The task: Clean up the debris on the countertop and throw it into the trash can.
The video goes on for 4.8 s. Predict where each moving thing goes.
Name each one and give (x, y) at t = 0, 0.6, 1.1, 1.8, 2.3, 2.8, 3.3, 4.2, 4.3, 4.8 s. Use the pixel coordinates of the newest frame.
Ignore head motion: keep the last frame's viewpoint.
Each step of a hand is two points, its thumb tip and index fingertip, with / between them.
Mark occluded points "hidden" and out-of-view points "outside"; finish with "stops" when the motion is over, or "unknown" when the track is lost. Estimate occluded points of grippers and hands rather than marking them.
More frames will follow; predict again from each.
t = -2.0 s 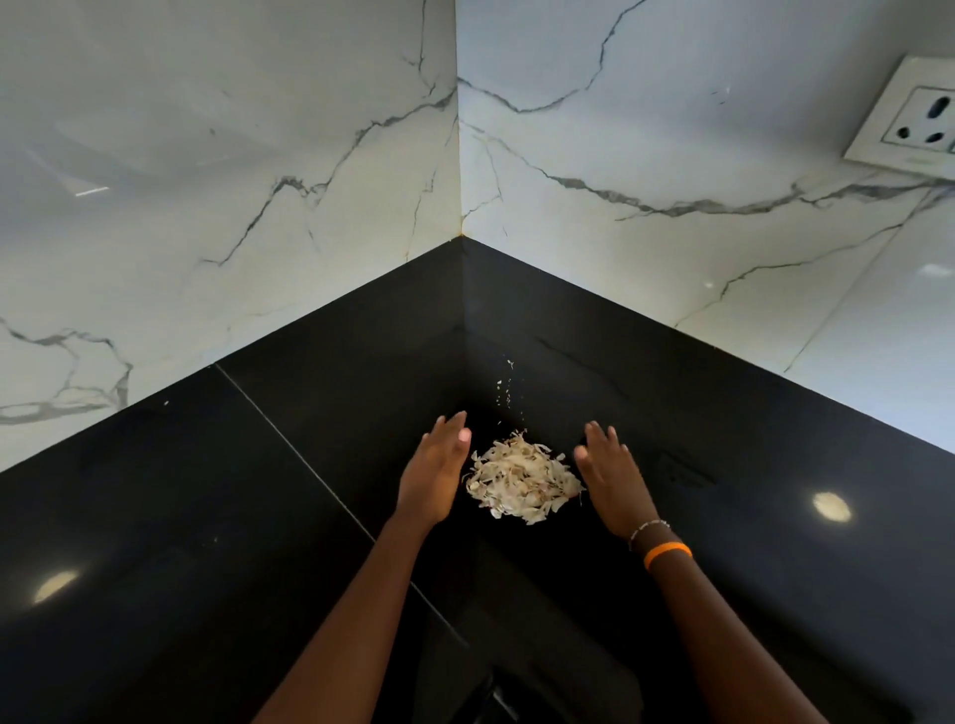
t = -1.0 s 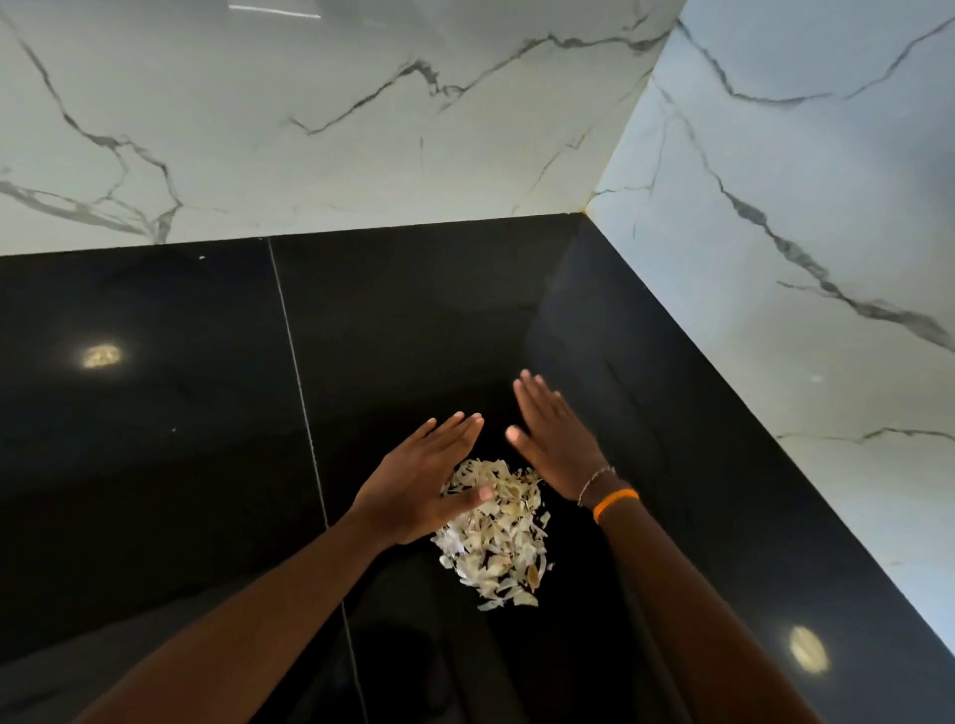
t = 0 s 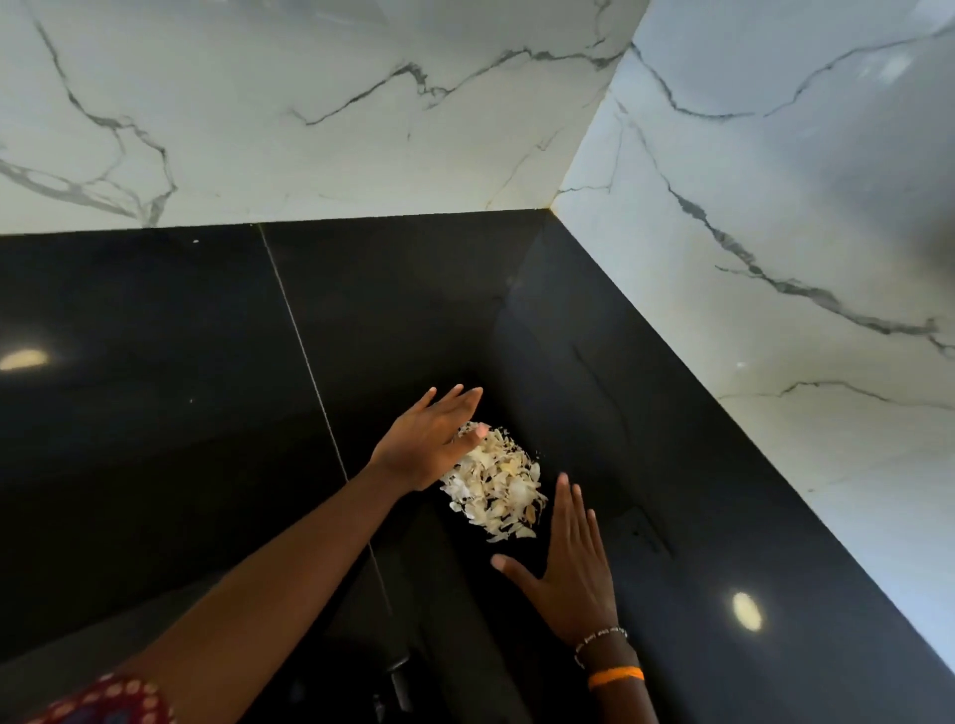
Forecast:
bunch of pale garlic peels: (494, 484) (501, 488) (492, 491) (501, 483) (504, 471) (519, 459) (521, 496) outside outside outside
left hand: (482, 427)/(479, 386) (510, 438)/(507, 414) (490, 466)/(465, 404) (477, 528)/(502, 459) (495, 484)/(490, 475) (497, 462)/(498, 453) (490, 495)/(487, 494) outside outside outside
right hand: (499, 560)/(566, 476) (501, 493)/(546, 446) (491, 561)/(558, 489) (488, 535)/(507, 457) (512, 482)/(520, 460) (546, 480)/(559, 458) (544, 527)/(543, 510) outside outside outside

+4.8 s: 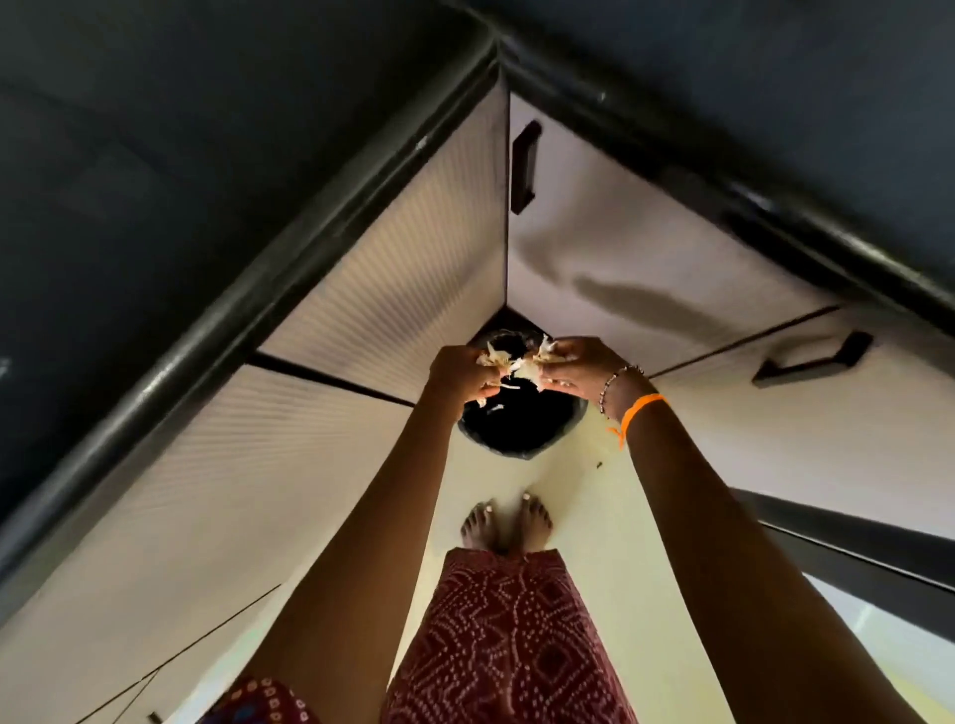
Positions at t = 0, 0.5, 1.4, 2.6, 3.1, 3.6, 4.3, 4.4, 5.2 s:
bunch of pale garlic peels: (518, 364) (514, 395) hidden hidden hidden hidden hidden hidden hidden
bunch of pale garlic peels: outside outside outside outside outside outside outside outside (522, 186)
left hand: (502, 375)/(502, 371) (504, 392)/(499, 382) (463, 244)/(491, 244) outside outside outside outside outside (519, 208)/(508, 194)
right hand: (540, 381)/(539, 374) (524, 391)/(522, 384) (549, 255)/(527, 253) outside outside outside outside outside (559, 217)/(551, 202)

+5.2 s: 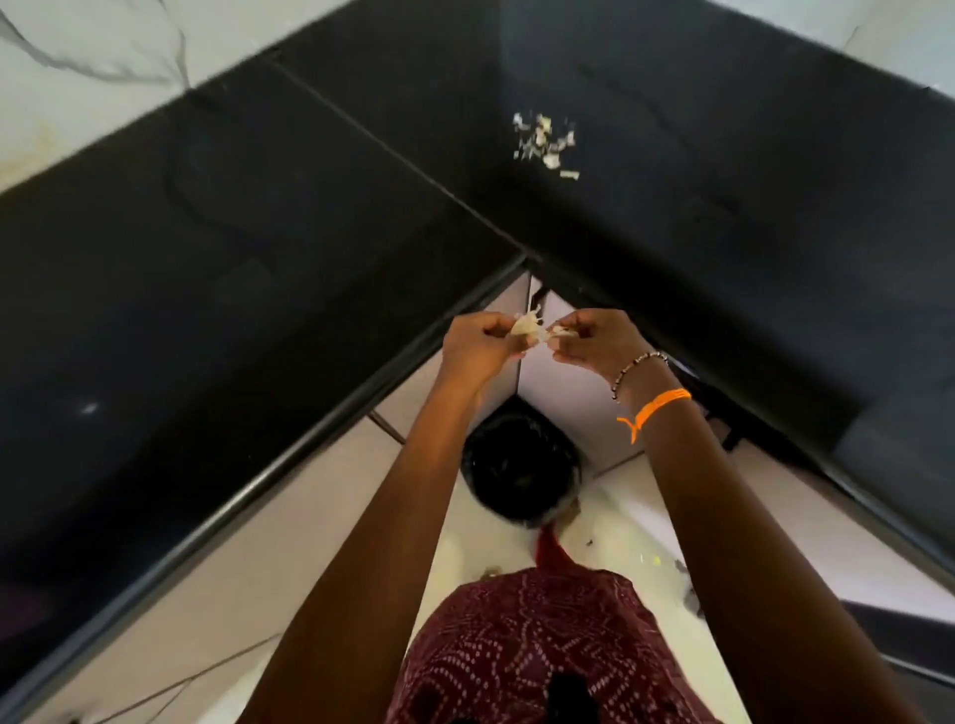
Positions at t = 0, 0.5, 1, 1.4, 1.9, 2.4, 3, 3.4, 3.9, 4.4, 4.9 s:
bunch of pale garlic peels: (534, 327) (515, 447) (519, 471) hidden hidden hidden hidden hidden hidden hidden hidden
small garlic peel scraps: (545, 145) (545, 145) (545, 145) (545, 145) (545, 145) (545, 145) (545, 145) (528, 138) (522, 141) (521, 151) (524, 143)
left hand: (532, 341)/(527, 333) (518, 453)/(507, 459) (511, 475)/(510, 468) (510, 460)/(512, 465) (504, 339)/(523, 340) (494, 185)/(515, 179) (521, 170)/(483, 124) (536, 160)/(486, 108) (535, 155)/(491, 103) (522, 127)/(486, 103) (503, 116)/(486, 102)
right hand: (553, 345)/(550, 336) (533, 456)/(529, 449) (533, 472)/(532, 472) (542, 457)/(533, 458) (547, 333)/(521, 331) (527, 231)/(519, 183) (571, 152)/(616, 117) (537, 112)/(551, 86) (523, 120)/(510, 100) (506, 147)/(537, 93) (516, 151)/(505, 120)

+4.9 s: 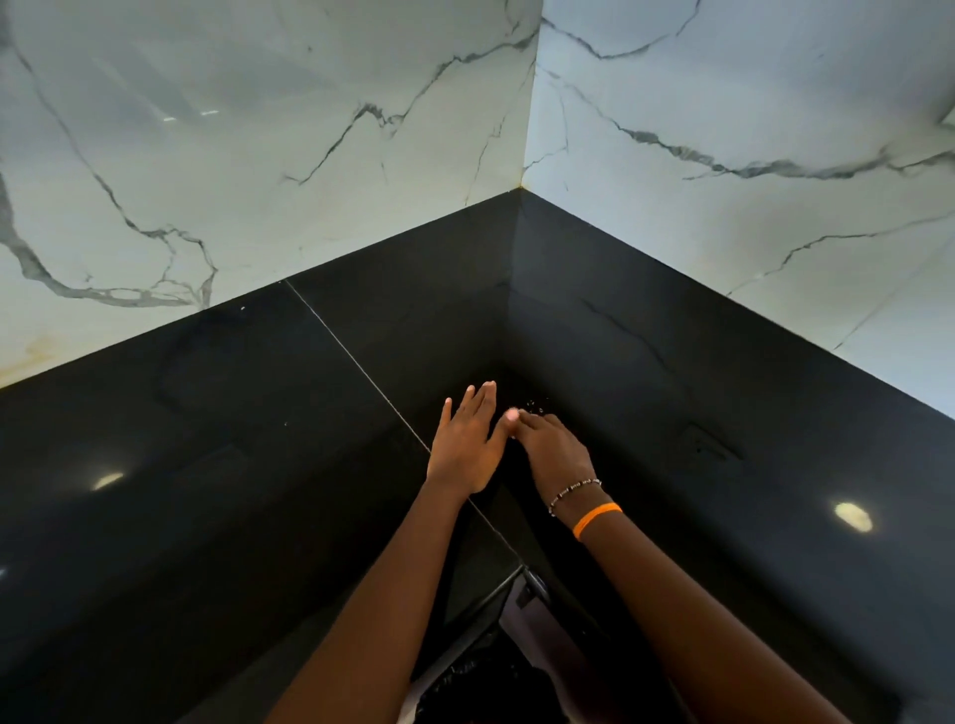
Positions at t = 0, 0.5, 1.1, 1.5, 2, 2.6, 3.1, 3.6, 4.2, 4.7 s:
small garlic peel scraps: (527, 416) (532, 416) (495, 430) (442, 432) (442, 447) (446, 457) (431, 463) (435, 460) (438, 446) (458, 449)
left hand: (508, 407)/(492, 380) (440, 404)/(504, 397) (469, 395)/(512, 374) (419, 399)/(455, 373) (420, 411)/(458, 388) (429, 424)/(465, 400) (409, 433)/(441, 405) (417, 427)/(449, 401) (409, 420)/(443, 390) (432, 422)/(463, 391)
right hand: (518, 435)/(510, 399) (531, 412)/(522, 401) (518, 385)/(517, 392) (518, 443)/(579, 408) (507, 419)/(523, 378) (522, 428)/(551, 388) (481, 453)/(534, 412) (503, 437)/(495, 402) (469, 407)/(466, 402) (460, 409)/(464, 414)

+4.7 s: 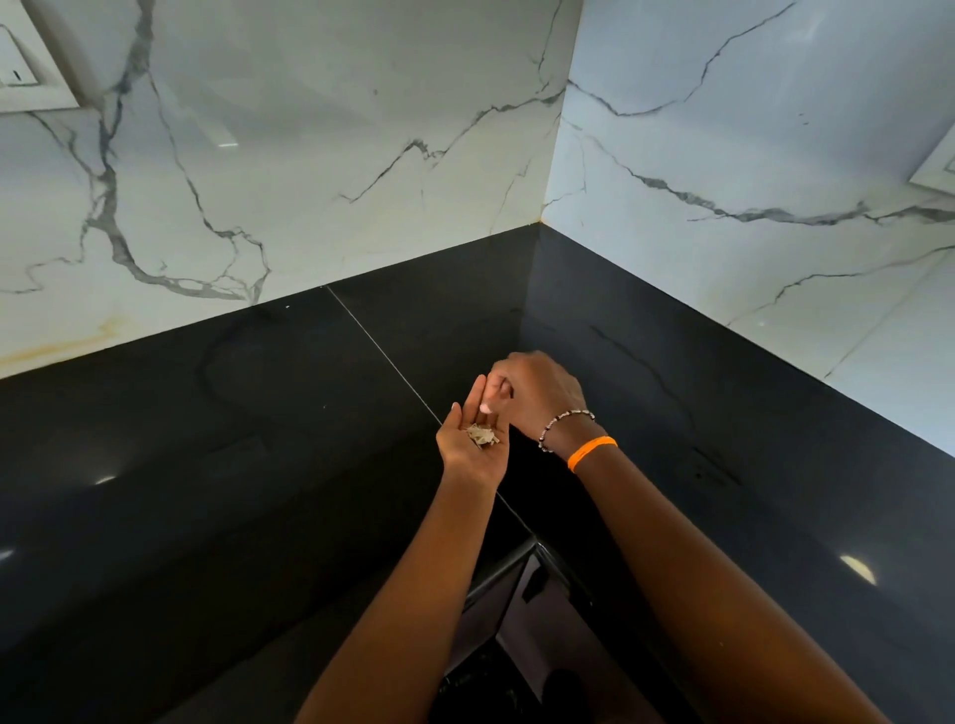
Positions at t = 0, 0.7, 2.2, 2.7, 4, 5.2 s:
small garlic peel scraps: (480, 436) (435, 473) (424, 472) (449, 454) (424, 478) outside
left hand: (461, 408)/(490, 382) (419, 440)/(449, 414) (406, 441)/(437, 413) (429, 423)/(460, 398) (408, 443)/(439, 415) outside
right hand: (489, 393)/(492, 397) (502, 439)/(511, 396) (474, 390)/(478, 396) (478, 399)/(474, 403) (481, 506)/(482, 451) outside

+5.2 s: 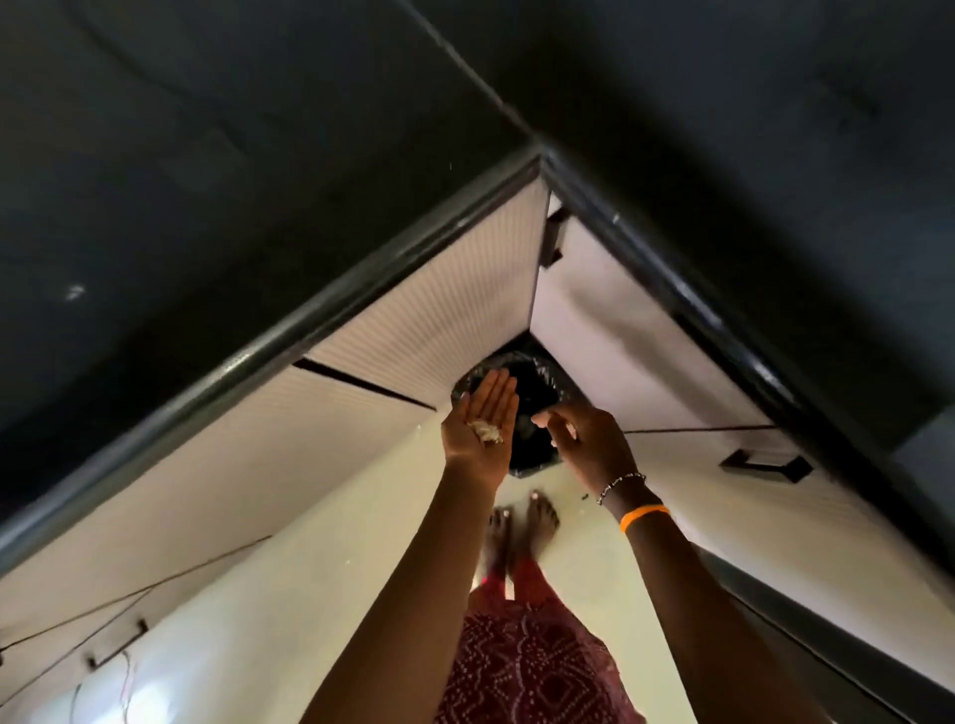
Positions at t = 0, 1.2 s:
left hand: (471, 400)/(502, 381) (504, 382)/(516, 397)
right hand: (546, 412)/(532, 415) (519, 410)/(509, 411)

